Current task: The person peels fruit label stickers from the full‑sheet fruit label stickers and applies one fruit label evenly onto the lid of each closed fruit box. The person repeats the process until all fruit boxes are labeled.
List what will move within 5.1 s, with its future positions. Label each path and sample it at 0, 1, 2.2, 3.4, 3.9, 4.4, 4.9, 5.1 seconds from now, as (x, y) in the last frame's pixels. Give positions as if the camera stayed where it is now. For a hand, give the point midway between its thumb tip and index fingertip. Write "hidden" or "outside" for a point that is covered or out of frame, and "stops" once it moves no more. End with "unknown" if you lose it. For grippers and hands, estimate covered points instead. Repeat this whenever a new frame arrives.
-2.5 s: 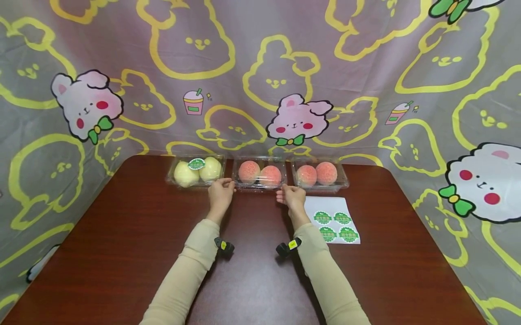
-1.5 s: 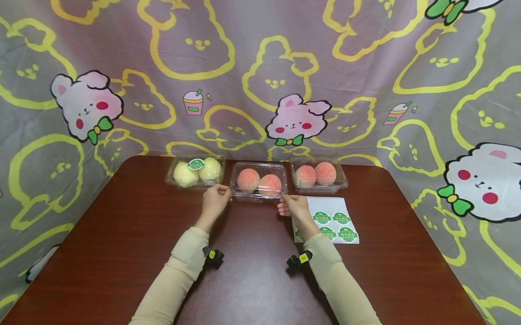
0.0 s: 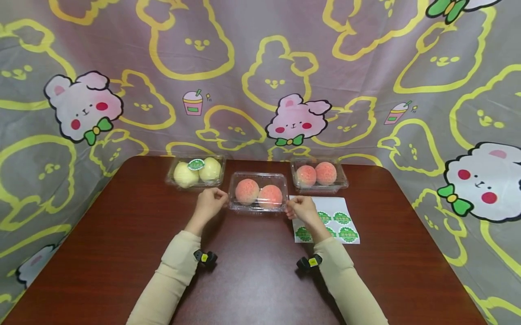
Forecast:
clear plastic box of two peaches: (258, 192) (258, 194) (259, 206) stops
right hand: (287, 204) (288, 199) (290, 213) (301, 206) (312, 203) (331, 202) (343, 209) (342, 212)

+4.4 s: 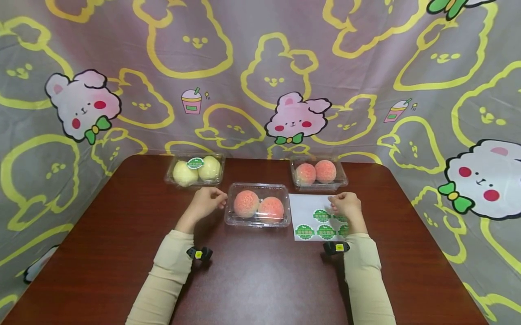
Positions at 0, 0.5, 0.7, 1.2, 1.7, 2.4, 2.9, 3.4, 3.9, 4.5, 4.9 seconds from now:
white sheet of green fruit labels: (323, 218) (323, 218) (323, 218) (320, 217) (315, 217) (318, 214) (321, 208) (326, 200) (327, 190) (322, 182) (310, 177)
green oval fruit label sticker: (322, 216) (322, 216) (322, 216) (319, 216) (315, 214) (316, 209) (319, 203) (322, 197) (326, 190) (322, 181) (310, 178)
left hand: (225, 198) (221, 196) (220, 195) (220, 195) (220, 195) (219, 194) (220, 192) (224, 191) (233, 187) (242, 186) (249, 186)
right hand: (331, 200) (343, 207) (342, 210) (342, 214) (338, 210) (338, 202) (341, 195) (348, 188) (354, 182) (352, 176) (340, 173)

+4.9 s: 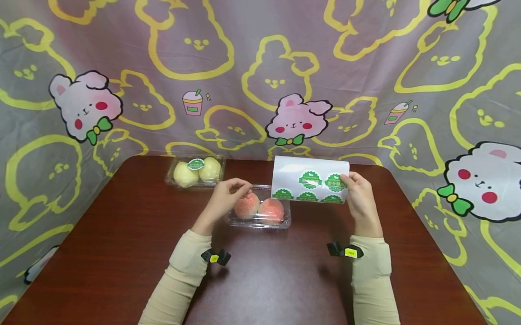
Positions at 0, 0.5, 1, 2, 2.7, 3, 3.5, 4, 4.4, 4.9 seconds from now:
white sheet of green fruit labels: (310, 180) (296, 183) (290, 186) (286, 184) (282, 184) (279, 186) (282, 186) (280, 187) stops
green oval fruit label sticker: (310, 180) (296, 183) (290, 185) (286, 181) (281, 180) (275, 183) (270, 185) (266, 187) stops
right hand: (340, 175) (326, 177) (320, 178) (309, 180) (304, 181) (299, 182) (293, 184) (290, 186) stops

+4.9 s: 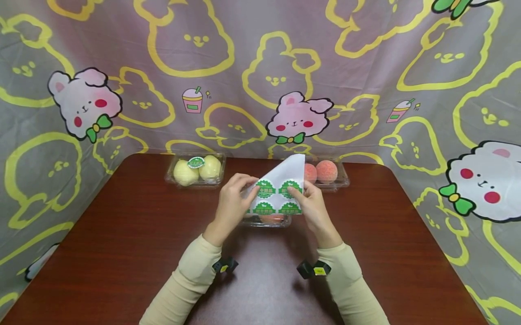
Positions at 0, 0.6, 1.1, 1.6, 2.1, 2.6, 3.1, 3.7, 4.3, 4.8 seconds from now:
white sheet of green fruit labels: (277, 187) (276, 188) (279, 187) (280, 187) (281, 188) (278, 185) (277, 183) (283, 181) (286, 181) (318, 181)
green oval fruit label sticker: (264, 189) (263, 189) (267, 190) (270, 192) (273, 193) (274, 193) (278, 195) (277, 197) (269, 189) (268, 184)
left hand: (258, 184) (258, 184) (260, 185) (264, 189) (266, 190) (268, 192) (269, 195) (271, 197) (260, 188) (258, 187)
right hand: (288, 187) (288, 186) (290, 185) (293, 184) (294, 184) (295, 184) (298, 182) (306, 178) (308, 176) (342, 174)

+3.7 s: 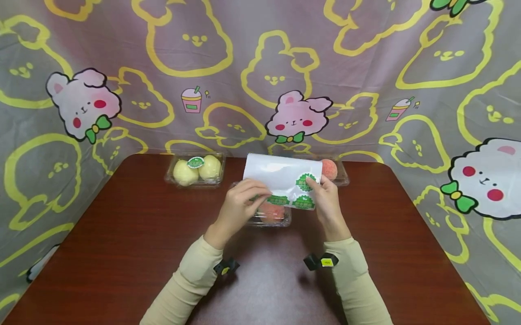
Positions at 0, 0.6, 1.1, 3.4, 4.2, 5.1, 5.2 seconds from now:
white sheet of green fruit labels: (282, 181) (285, 180) (317, 180) (357, 217) (371, 218) stops
green oval fruit label sticker: (277, 196) (268, 189) (267, 184) (261, 180) (259, 180) stops
left hand: (271, 196) (259, 188) (258, 186) (252, 184) stops
right hand: (305, 178) (308, 175) (342, 173) (381, 214) (396, 211) (338, 199) (334, 199)

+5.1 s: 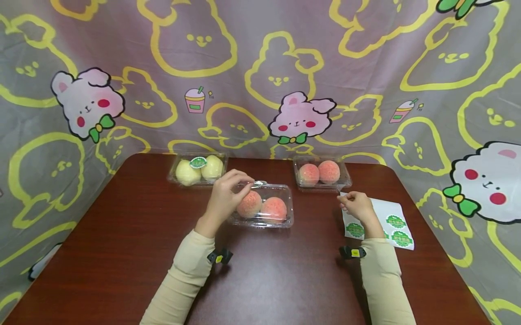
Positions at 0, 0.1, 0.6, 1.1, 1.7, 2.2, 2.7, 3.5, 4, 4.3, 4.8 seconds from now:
green oval fruit label sticker: (259, 183) (259, 183) (258, 186) (259, 188) (260, 190) (262, 194) (263, 197) stops
left hand: (252, 184) (252, 183) (253, 184) (253, 184) (255, 187) (256, 189) (257, 194) (256, 195) stops
right hand: (340, 200) (336, 200) (319, 199) (309, 198) (296, 202) (291, 206) stops

